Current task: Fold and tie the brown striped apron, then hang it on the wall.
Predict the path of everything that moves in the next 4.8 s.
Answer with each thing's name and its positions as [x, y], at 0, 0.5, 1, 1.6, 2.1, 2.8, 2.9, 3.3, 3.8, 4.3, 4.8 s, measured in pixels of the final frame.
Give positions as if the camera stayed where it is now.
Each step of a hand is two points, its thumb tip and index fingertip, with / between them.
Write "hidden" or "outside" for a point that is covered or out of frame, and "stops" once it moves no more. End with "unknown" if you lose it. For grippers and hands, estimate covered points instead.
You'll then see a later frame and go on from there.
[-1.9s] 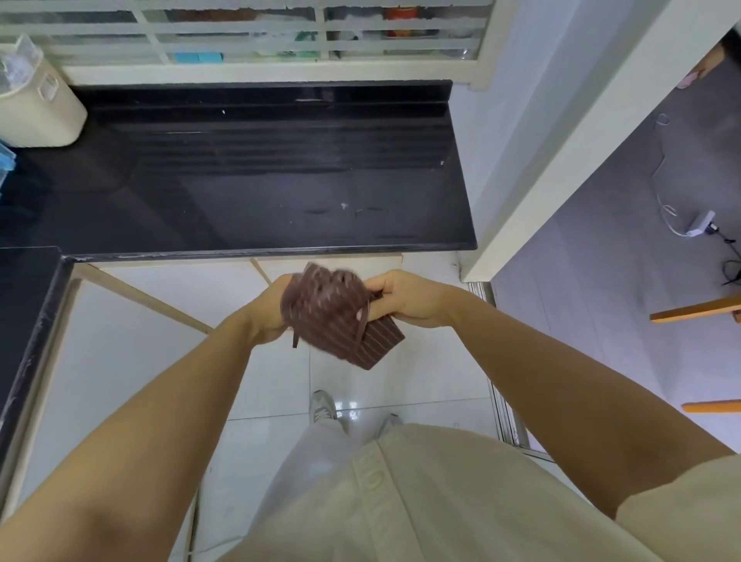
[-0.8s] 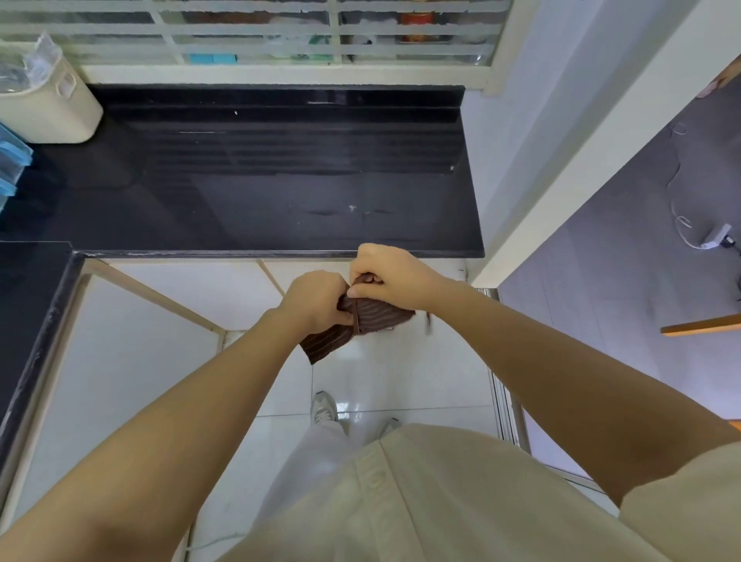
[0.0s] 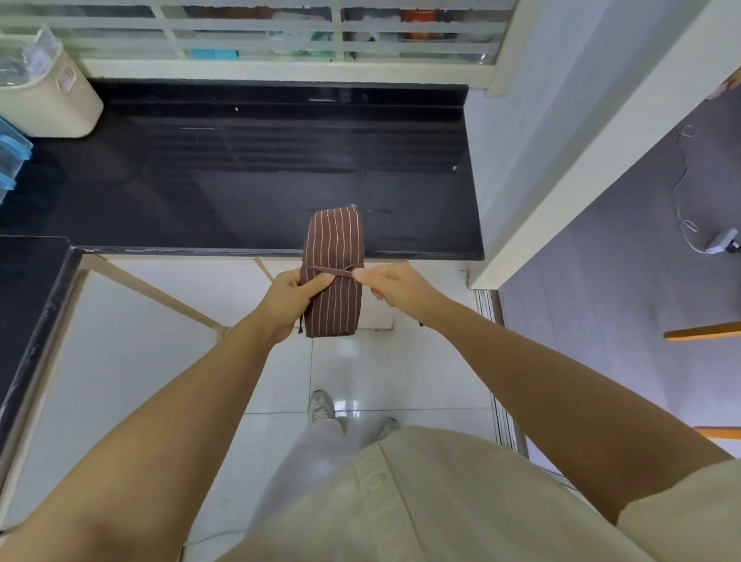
brown striped apron: [333, 271] [349, 239] [342, 230] [333, 226] [349, 204] [324, 180] [326, 196] [341, 218] [343, 220] [346, 219] [352, 221]
left hand: [331, 274]/[333, 272] [310, 234]/[304, 252] [336, 209]/[332, 225] [324, 207]/[335, 208] [317, 220]/[324, 223] [305, 181]/[314, 184] [303, 188]/[315, 192] [318, 199]/[332, 207] [326, 191]/[338, 201] [329, 204]/[321, 187] [353, 217]/[356, 206]
right hand: [355, 273]/[361, 298] [364, 239]/[374, 259] [349, 231]/[358, 241] [340, 227]/[349, 240] [361, 207]/[359, 213] [350, 187]/[349, 175] [353, 195]/[351, 186] [364, 225]/[359, 219] [351, 217]/[356, 214] [357, 215]/[357, 222] [359, 216]/[354, 224]

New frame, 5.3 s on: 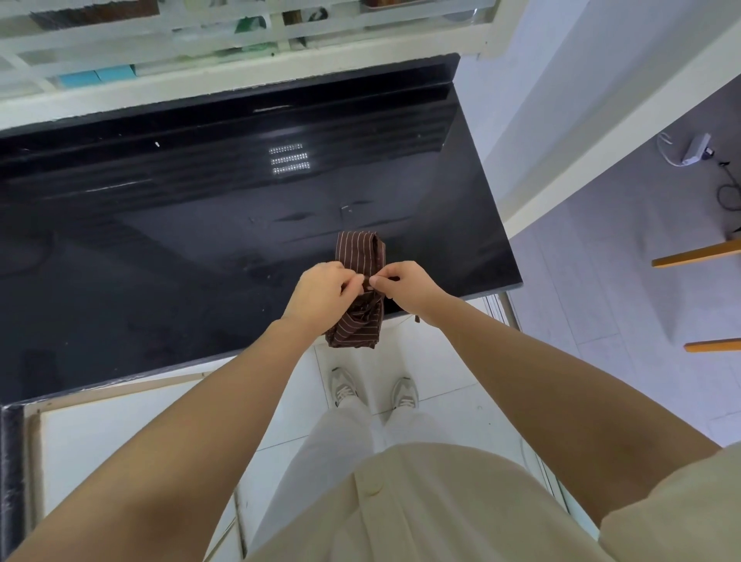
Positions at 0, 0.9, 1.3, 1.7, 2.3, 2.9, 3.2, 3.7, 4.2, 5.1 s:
brown striped apron: [364, 290] [361, 298] [360, 295] [359, 300] [358, 295] [354, 293] [356, 294] [353, 295] [354, 291] [343, 295]
left hand: [360, 276]/[355, 293] [354, 288]/[358, 288] [352, 294]/[358, 290] [353, 299]/[355, 296] [351, 289]/[352, 290] [337, 287]/[343, 280] [342, 292]/[349, 285] [339, 280]/[338, 275] [342, 277]/[340, 289] [286, 267]/[295, 288]
right hand: [371, 277]/[369, 286] [365, 288]/[365, 290] [365, 288]/[364, 287] [357, 289]/[359, 291] [357, 285]/[360, 291] [353, 284]/[355, 287] [357, 287]/[359, 290] [354, 290]/[355, 293] [357, 290]/[357, 288] [378, 278]/[380, 280]

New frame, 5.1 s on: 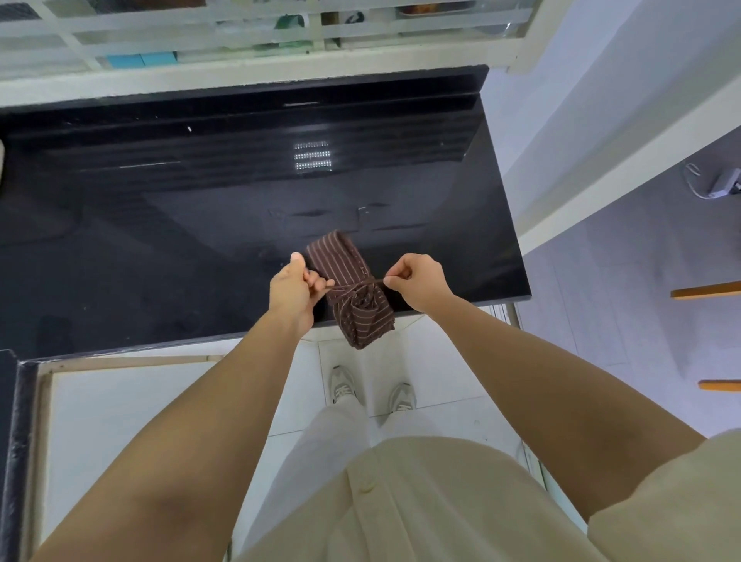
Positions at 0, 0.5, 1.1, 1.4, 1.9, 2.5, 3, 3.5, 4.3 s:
brown striped apron: [352, 289] [347, 298] [343, 290] [344, 289] [345, 290] [343, 291] [326, 285] [345, 225] hidden
left hand: [299, 256]/[306, 276] [369, 279]/[369, 285] [330, 257]/[339, 257] [343, 277]/[338, 261] [331, 275]/[336, 260] [331, 286]/[324, 294] [337, 264]/[324, 274] [331, 206]/[359, 213] unknown
right hand: [388, 276]/[389, 278] [356, 254]/[363, 275] [350, 277]/[355, 275] [347, 271]/[353, 278] [347, 276]/[351, 292] [374, 274]/[375, 272] [336, 283]/[330, 277] [367, 247]/[363, 173] unknown

